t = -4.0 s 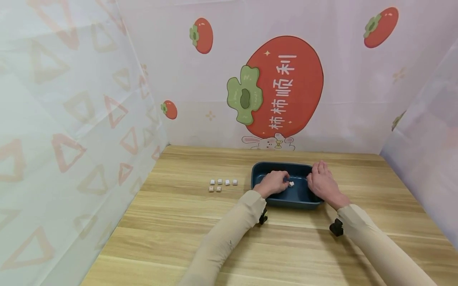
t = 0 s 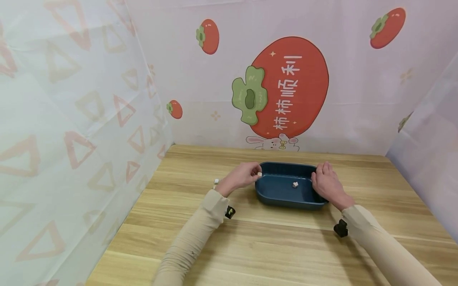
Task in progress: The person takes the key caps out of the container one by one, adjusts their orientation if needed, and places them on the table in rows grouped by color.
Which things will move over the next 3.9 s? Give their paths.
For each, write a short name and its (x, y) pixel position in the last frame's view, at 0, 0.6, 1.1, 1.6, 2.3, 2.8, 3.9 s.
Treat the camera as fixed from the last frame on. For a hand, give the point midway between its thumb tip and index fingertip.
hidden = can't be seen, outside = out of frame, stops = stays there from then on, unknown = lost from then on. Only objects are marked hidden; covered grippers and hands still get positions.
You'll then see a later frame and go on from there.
small pale pink key cap: (259, 174) (248, 176) (238, 180) (233, 184) (231, 188) hidden (231, 188)
left hand: (262, 176) (249, 179) (239, 183) (233, 187) (232, 189) (232, 187) (248, 170)

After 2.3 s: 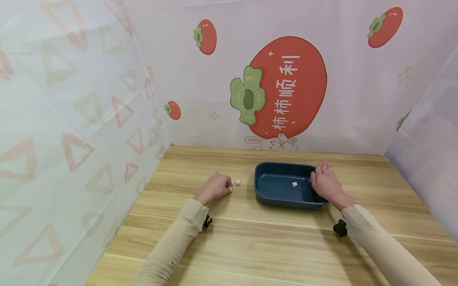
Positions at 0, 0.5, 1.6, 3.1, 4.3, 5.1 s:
left hand: (231, 190) (231, 187) (247, 170) (285, 177) (299, 183) (299, 185)

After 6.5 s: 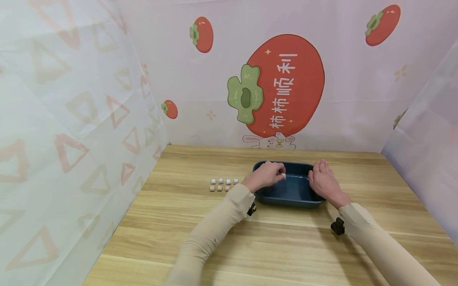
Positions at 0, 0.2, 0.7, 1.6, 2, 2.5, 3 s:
small pale pink key cap: (283, 176) (280, 173) (268, 171) (244, 177) (238, 184) hidden hidden
left hand: (286, 177) (282, 176) (271, 173) (244, 179) (239, 185) stops

